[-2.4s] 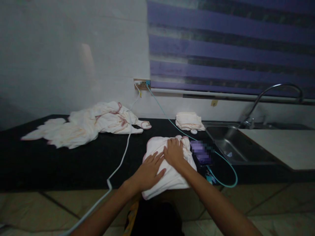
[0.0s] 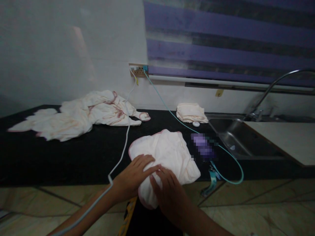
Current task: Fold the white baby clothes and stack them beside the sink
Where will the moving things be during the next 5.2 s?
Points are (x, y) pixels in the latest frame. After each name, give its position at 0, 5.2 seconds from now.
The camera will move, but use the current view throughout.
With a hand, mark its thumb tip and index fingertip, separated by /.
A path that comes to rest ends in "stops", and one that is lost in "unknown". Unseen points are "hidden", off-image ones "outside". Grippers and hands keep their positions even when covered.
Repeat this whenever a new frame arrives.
folded white baby garment with pink trim: (163, 163) (188, 113)
right hand: (157, 191)/(151, 179) (193, 111)/(192, 108)

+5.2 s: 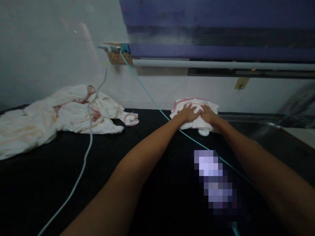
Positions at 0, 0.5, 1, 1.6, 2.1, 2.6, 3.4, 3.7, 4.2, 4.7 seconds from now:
right hand: (200, 111)/(200, 106) (197, 111)/(199, 107) (198, 112)/(203, 108) (156, 123)/(161, 140) (145, 137)/(150, 151) (145, 136)/(148, 151) (147, 134)/(149, 151) (147, 134)/(150, 149) (151, 134)/(151, 150) (149, 136)/(152, 149)

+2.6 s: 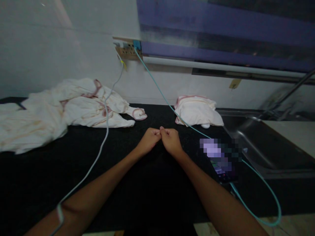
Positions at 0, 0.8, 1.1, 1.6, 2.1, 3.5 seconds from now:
right hand: (161, 128)/(163, 140) (162, 126)/(165, 140) (163, 126)/(166, 139) (165, 126)/(168, 139) (163, 128)/(168, 138) (149, 139)/(154, 139)

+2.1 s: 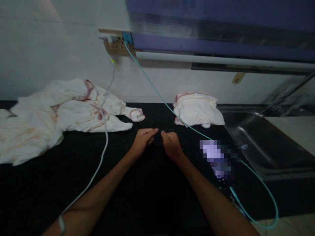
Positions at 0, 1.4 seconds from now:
right hand: (162, 132)/(167, 143) (148, 144)/(153, 143)

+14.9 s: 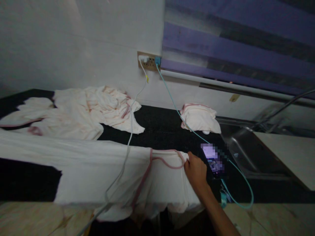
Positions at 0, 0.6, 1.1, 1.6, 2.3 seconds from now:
white long-sleeved baby garment with pink trim: (130, 176) (127, 177) (124, 177) (127, 174) (134, 171)
right hand: (189, 160)/(187, 161) (188, 160)/(188, 161) (186, 155)/(189, 160) (199, 187)/(195, 187) (219, 203)/(213, 191)

